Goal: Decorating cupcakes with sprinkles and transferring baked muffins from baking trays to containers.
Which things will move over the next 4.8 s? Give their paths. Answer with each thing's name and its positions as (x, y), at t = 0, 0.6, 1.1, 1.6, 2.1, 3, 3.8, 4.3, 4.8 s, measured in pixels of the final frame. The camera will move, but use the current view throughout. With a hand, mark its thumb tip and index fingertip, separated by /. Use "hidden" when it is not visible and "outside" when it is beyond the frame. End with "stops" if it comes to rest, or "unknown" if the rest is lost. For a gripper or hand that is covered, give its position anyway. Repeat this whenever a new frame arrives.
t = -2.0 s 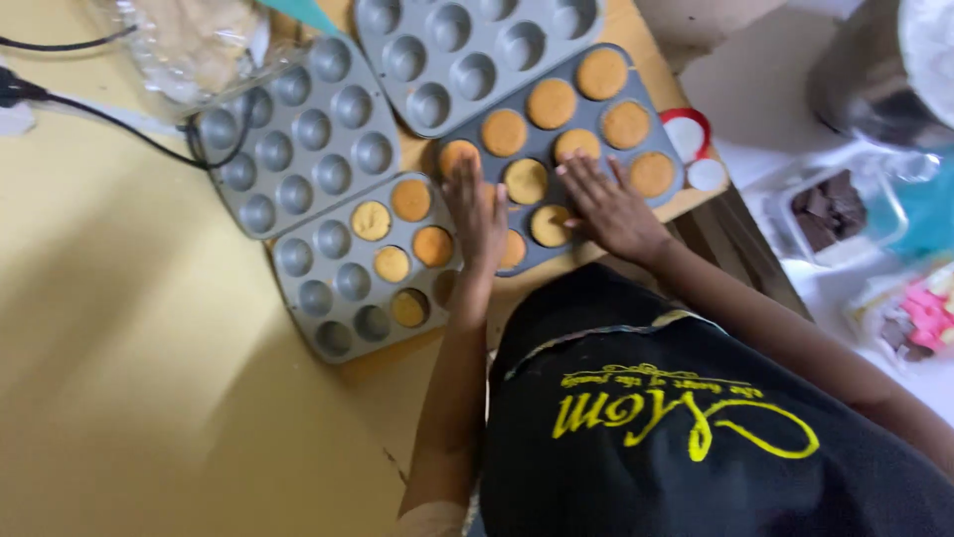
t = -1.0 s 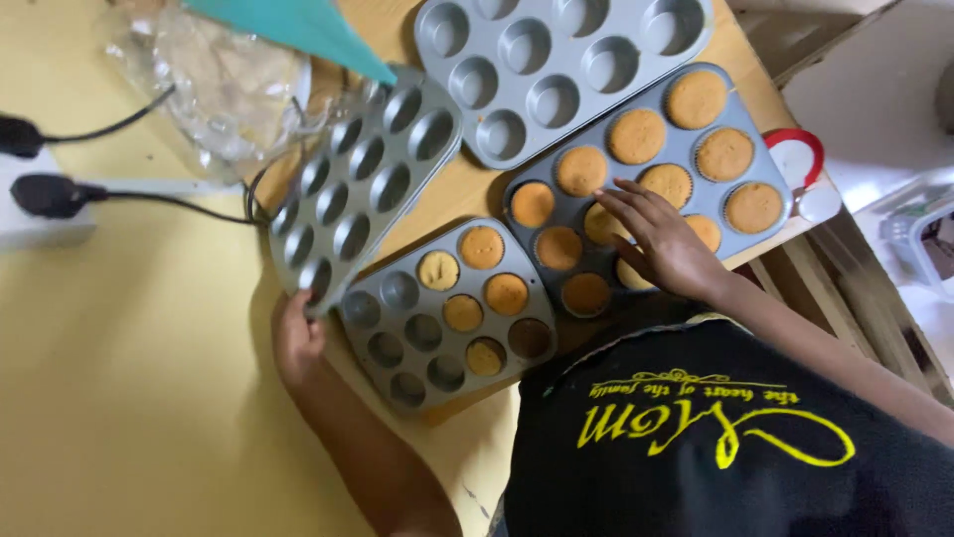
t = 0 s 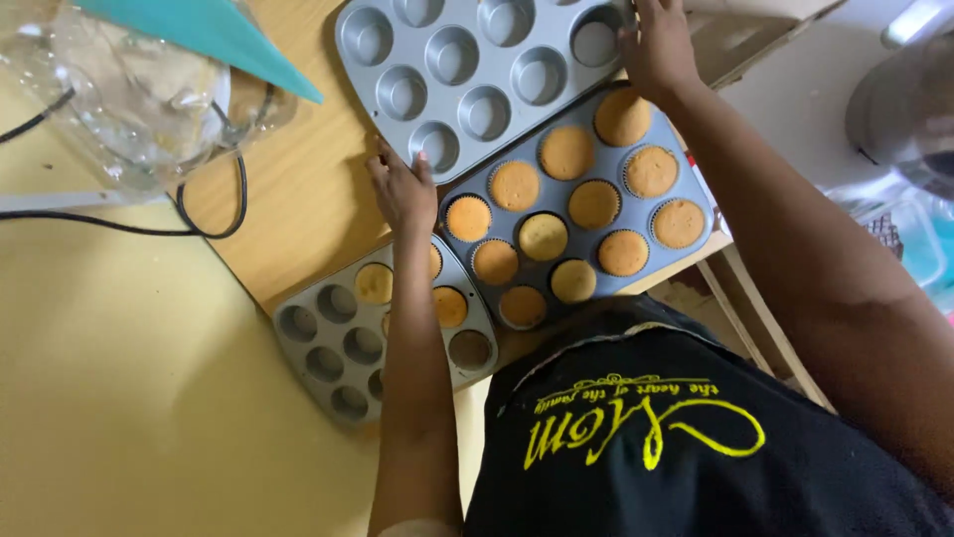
large light gray muffin tin: (480, 63) (490, 87) (490, 87) (490, 87) (490, 87) (490, 87) hidden hidden hidden
large dark muffin tin of cupcakes: (569, 216) (569, 216) (569, 216) (569, 216) (569, 216) (577, 213) (473, 39) (502, 84) (531, 186)
small gray muffin tin: (379, 334) (388, 333) (354, 304) (336, 283) stops
left hand: (418, 155)/(375, 143) (338, 402)/(336, 409) (348, 359)/(367, 349) (310, 341)/(292, 318) (459, 292)/(448, 267) (476, 245)/(451, 245) (398, 97)/(371, 105) (455, 197)/(425, 194) (483, 318)/(463, 298)
right hand: (622, 41)/(628, 3) (698, 234)/(720, 192) (705, 243)/(720, 205) (742, 232)/(762, 192) (701, 252)/(712, 227) (686, 170)/(689, 171) outside (617, 43)/(636, 5) (642, 166)/(661, 124)

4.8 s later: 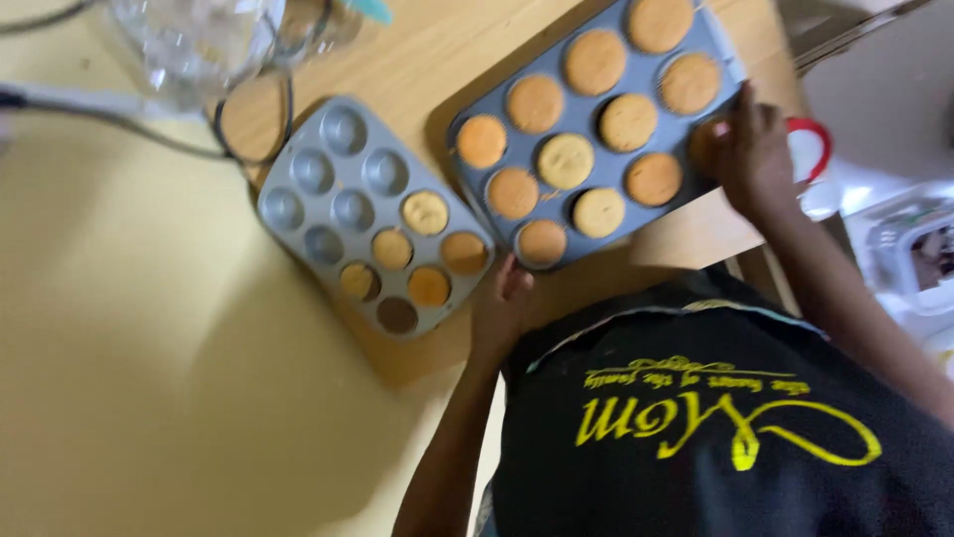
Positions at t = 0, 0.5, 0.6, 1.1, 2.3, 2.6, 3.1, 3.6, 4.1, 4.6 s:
large golden cupcake: (464, 252) (468, 252) (465, 253) (596, 109) (592, 116) (579, 104) (591, 111) stops
small orange cupcake: (429, 286) (429, 286) (429, 286) (429, 286) (429, 286) (434, 284) (522, 231) (563, 208) stops
small pale yellow cupcake: (391, 249) (391, 249) (391, 249) (391, 249) (391, 249) (391, 249) (391, 249) (400, 236) (395, 236) (624, 210)
left hand: (525, 272)/(504, 251) (488, 268)/(447, 233) (487, 263)/(445, 231) (615, 131)/(569, 83) (504, 186)/(469, 156) (461, 272)/(411, 250) (548, 235)/(503, 202) (423, 240)/(387, 221) (412, 234)/(381, 226) (616, 222)/(598, 183)
right hand: (721, 128)/(753, 83) (581, 257)/(573, 241) (577, 275)/(565, 263) (610, 288)/(590, 269) (614, 156)/(568, 123) (585, 137)/(573, 70) (559, 218)/(549, 195) (600, 260)/(578, 254) (592, 277)/(569, 270) (598, 241)/(633, 174)

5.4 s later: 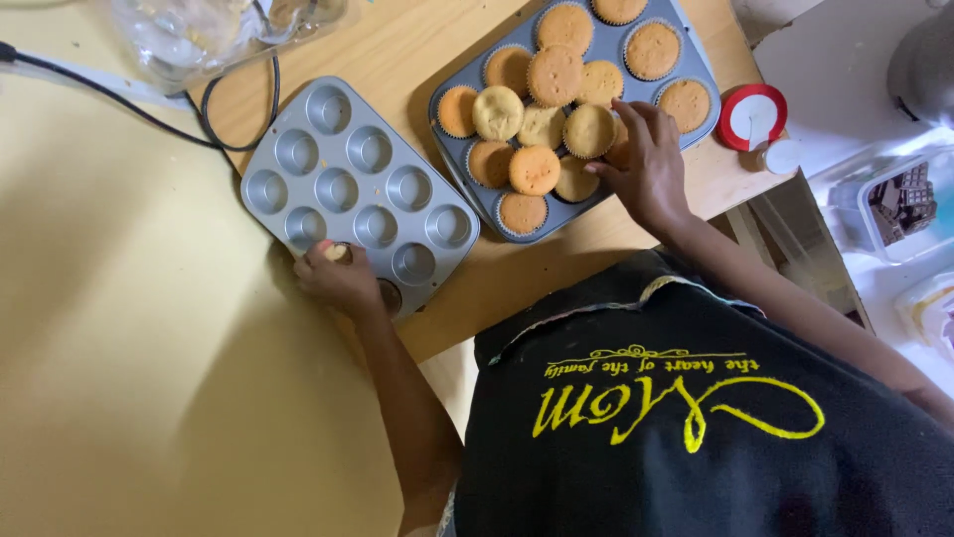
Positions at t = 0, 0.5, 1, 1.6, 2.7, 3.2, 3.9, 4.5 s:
large dark muffin tin of cupcakes: (571, 103) (571, 103) (571, 103) (571, 103) (573, 104) (573, 114) (581, 111) (589, 119)
pale cupcake with dark base: (337, 254) (470, 243) hidden hidden (663, 96) stops
chocolate cupcake: (389, 297) (389, 297) (389, 297) hidden outside (607, 19) stops
left hand: (353, 248)/(327, 241) (459, 224)/(424, 195) (514, 293)/(502, 269) (423, 282)/(373, 254) (613, 24)/outside (463, 201)/(454, 191) (490, 235)/(499, 240) (469, 255)/(463, 240)
right hand: (584, 160)/(615, 102) (545, 208)/(543, 182) (531, 259)/(525, 253) (620, 98)/(634, 57) (710, 85)/(723, 46) (696, 39)/(681, 44) (708, 51)/(692, 42) (728, 74)/(715, 65)

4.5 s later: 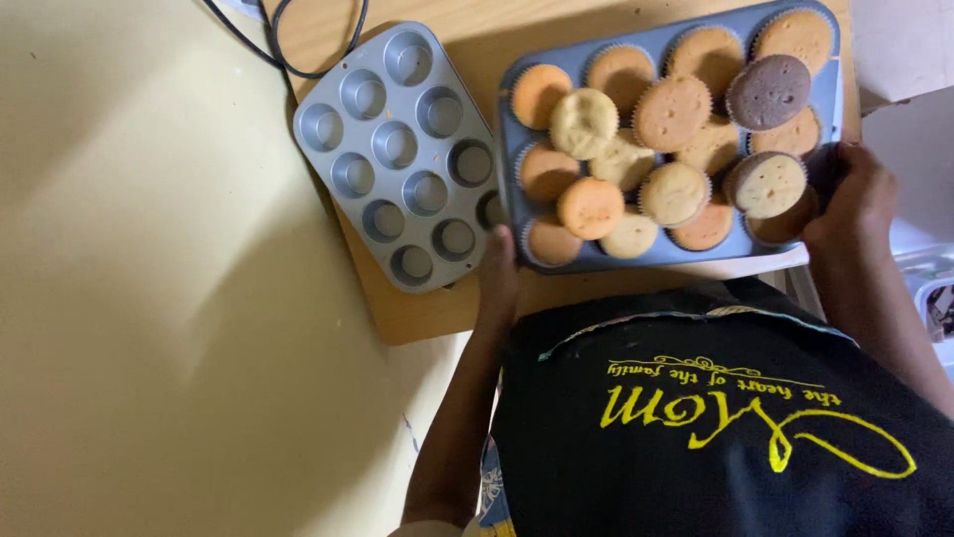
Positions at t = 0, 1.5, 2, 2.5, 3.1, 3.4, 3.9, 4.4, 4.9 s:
large dark muffin tin of cupcakes: (668, 146) (516, 154) (491, 160) (525, 186) (651, 87) (659, 80) stops
red and white round lid: (824, 192) (824, 192) (824, 192) (824, 192) (824, 192) (827, 186) (691, 199) (659, 232) (458, 250)
small white-capped jar: (845, 235) (845, 235) (845, 235) (845, 235) (845, 235) (807, 236) (751, 237) (704, 238) (604, 218)
left hand: (507, 249)/(505, 233) (365, 196)/(355, 178) (341, 148)/(343, 153) (391, 222)/(397, 223) (506, 189)/(511, 185) (521, 218)/(522, 215) (676, 270)/(712, 209) (645, 256)/(675, 231) (541, 273)/(527, 240)
right hand: (831, 142)/(821, 129) (655, 182)/(637, 194) (603, 220)/(590, 232) (645, 223)/(625, 218) (779, 183)/(791, 158) (814, 209)/(895, 175) (682, 225)/(720, 186) (699, 253)/(726, 211) (641, 222)/(624, 211)

